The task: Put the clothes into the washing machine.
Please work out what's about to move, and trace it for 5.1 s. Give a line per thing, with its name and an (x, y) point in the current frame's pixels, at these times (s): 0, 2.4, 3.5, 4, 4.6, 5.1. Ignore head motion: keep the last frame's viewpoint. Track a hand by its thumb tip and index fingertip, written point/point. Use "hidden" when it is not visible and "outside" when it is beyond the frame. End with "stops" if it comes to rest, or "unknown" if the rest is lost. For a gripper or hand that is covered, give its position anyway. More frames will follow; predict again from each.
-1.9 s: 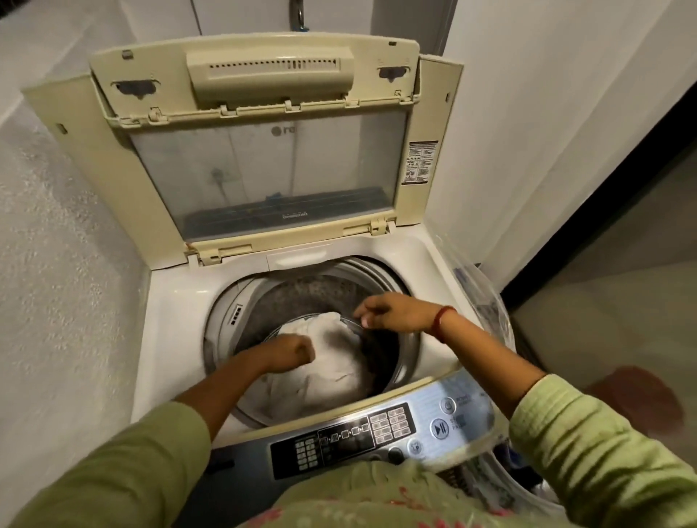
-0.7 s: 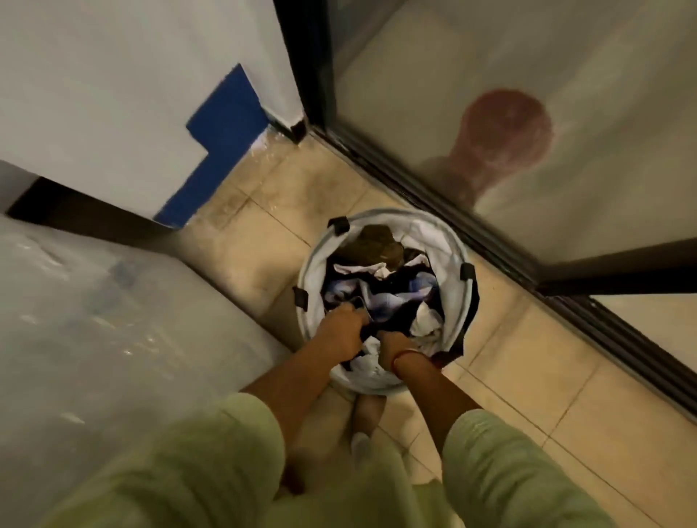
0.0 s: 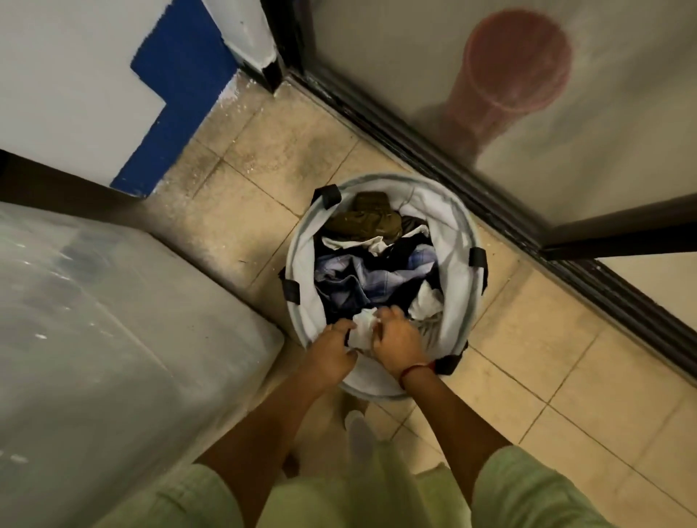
white cloth: (365, 329) hidden hidden outside outside outside

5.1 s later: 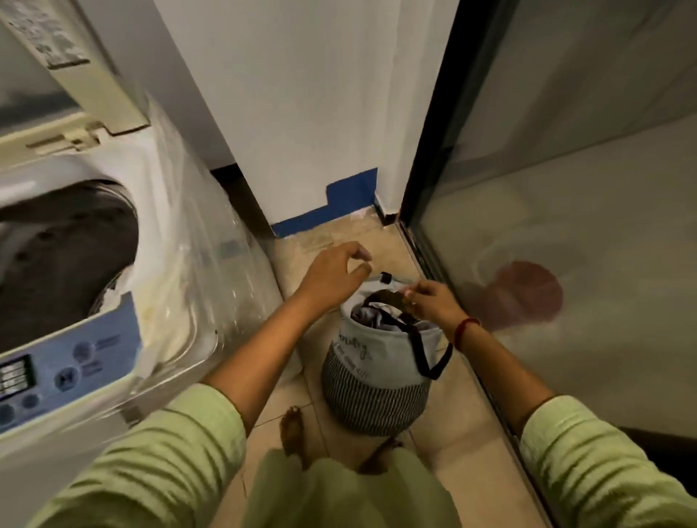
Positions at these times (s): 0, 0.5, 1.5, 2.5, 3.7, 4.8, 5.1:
fabric laundry basket: (381, 357) (381, 357) (399, 391) (378, 381) (390, 341) stops
olive-brown garment: (389, 299) (389, 299) (389, 299) (389, 299) (384, 304) (387, 308) (336, 357)
left hand: (367, 264)/(371, 260) (365, 310)/(365, 308) (384, 313)/(384, 310) (330, 347)/(324, 355) (369, 340)/(367, 325) (407, 323)/(384, 240) (345, 283)/(350, 247)
right hand: (407, 297)/(402, 300) (399, 309)/(407, 308) (419, 422)/(417, 421) (378, 475)/(377, 480) (385, 311)/(384, 308) (413, 294)/(412, 277) (352, 309)/(381, 224)

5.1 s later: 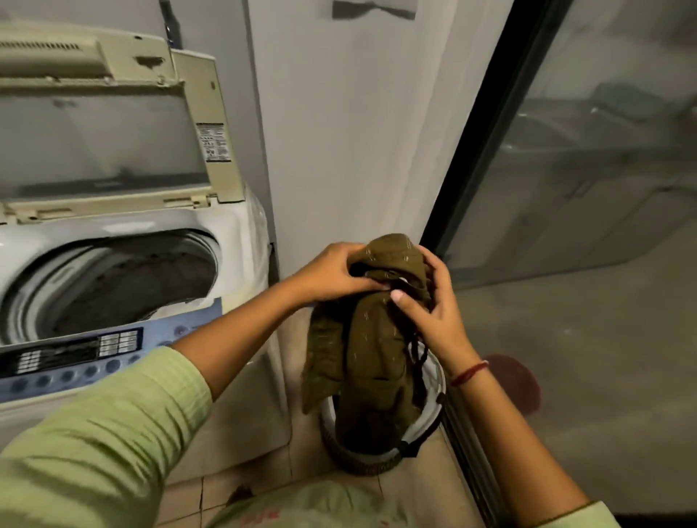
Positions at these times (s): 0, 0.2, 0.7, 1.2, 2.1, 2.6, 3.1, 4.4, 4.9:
olive-brown garment: (370, 337) (321, 315) (187, 250) (74, 197) (102, 215) (109, 297) (136, 290) hidden hidden
left hand: (386, 284)/(392, 263) (322, 244)/(329, 214) (69, 149)/(64, 106) outside (46, 199)/(42, 167) (45, 283)/(46, 281) (73, 314)/(77, 308) (366, 375)/(360, 360) (369, 375)/(367, 375)
right hand: (390, 295)/(408, 256) (322, 340)/(334, 292) (221, 242)/(229, 231) (132, 188)/(151, 140) (131, 203)/(132, 180) (127, 277)/(146, 283) (168, 301)/(174, 297) (398, 381)/(395, 377) (387, 404)/(384, 397)

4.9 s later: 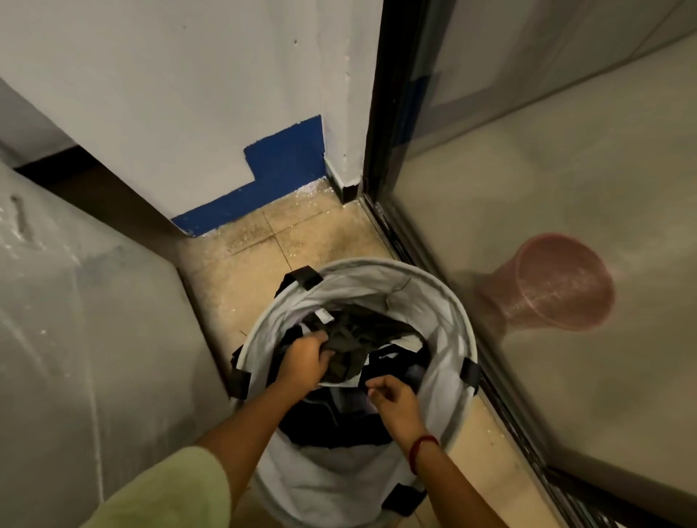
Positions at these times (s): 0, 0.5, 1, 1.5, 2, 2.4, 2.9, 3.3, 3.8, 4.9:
dark green T-shirt with white lettering: (354, 337) (263, 369) hidden hidden hidden hidden hidden hidden hidden hidden
blue plaid shirt: (346, 400) (346, 400) (346, 400) (346, 400) (346, 400) (346, 400) (346, 400) (346, 400) (346, 400) (319, 377)
left hand: (330, 346)/(327, 344) (249, 366)/(259, 344) unknown
right hand: (371, 393)/(364, 387) (294, 450)/(377, 327) unknown

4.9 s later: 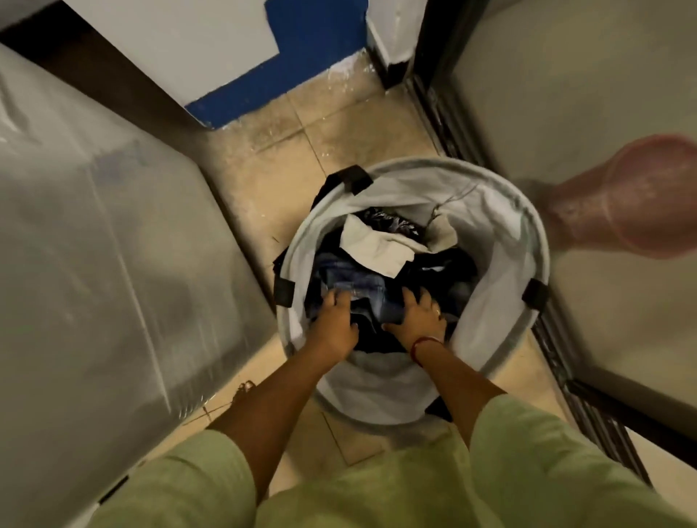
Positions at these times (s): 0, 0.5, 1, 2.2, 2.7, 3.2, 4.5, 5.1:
blue plaid shirt: (359, 292) (383, 304) (385, 350) hidden hidden hidden hidden hidden
left hand: (354, 322)/(348, 289) (352, 289)/(332, 293) (344, 299)/(351, 289) unknown
right hand: (388, 325)/(405, 291) (418, 305)/(424, 316) (451, 430)/(428, 416) unknown

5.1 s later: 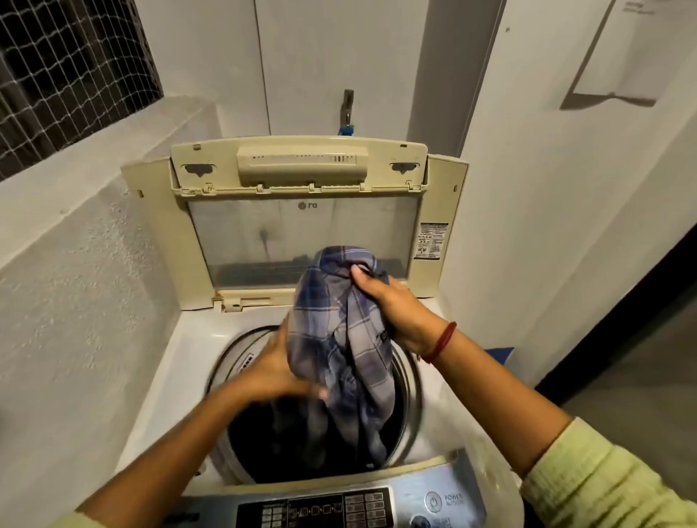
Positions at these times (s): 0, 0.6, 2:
blue plaid shirt: (343, 343) (319, 309) (375, 415)
left hand: (331, 384)/(312, 338) (260, 306)/(248, 270) (630, 428)/(613, 410)
right hand: (346, 274)/(333, 276) (389, 271)/(378, 232) (658, 467)/(645, 463)

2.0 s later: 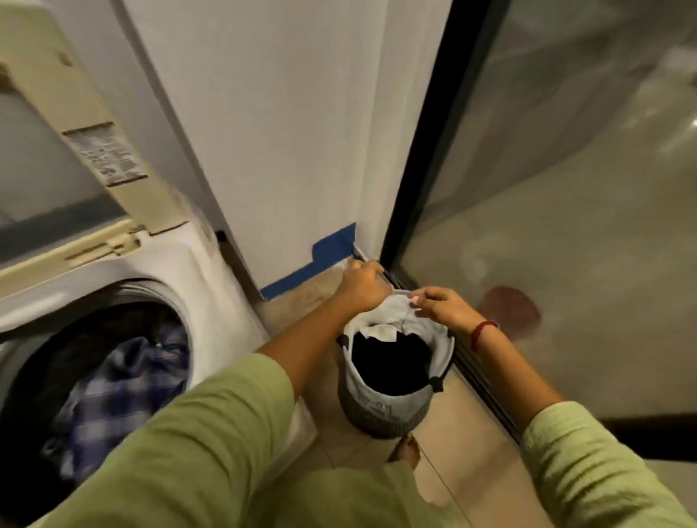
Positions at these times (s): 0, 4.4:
black garment: (390, 363) outside
left hand: (389, 284)/(382, 270) outside
right hand: (416, 304)/(412, 302) outside

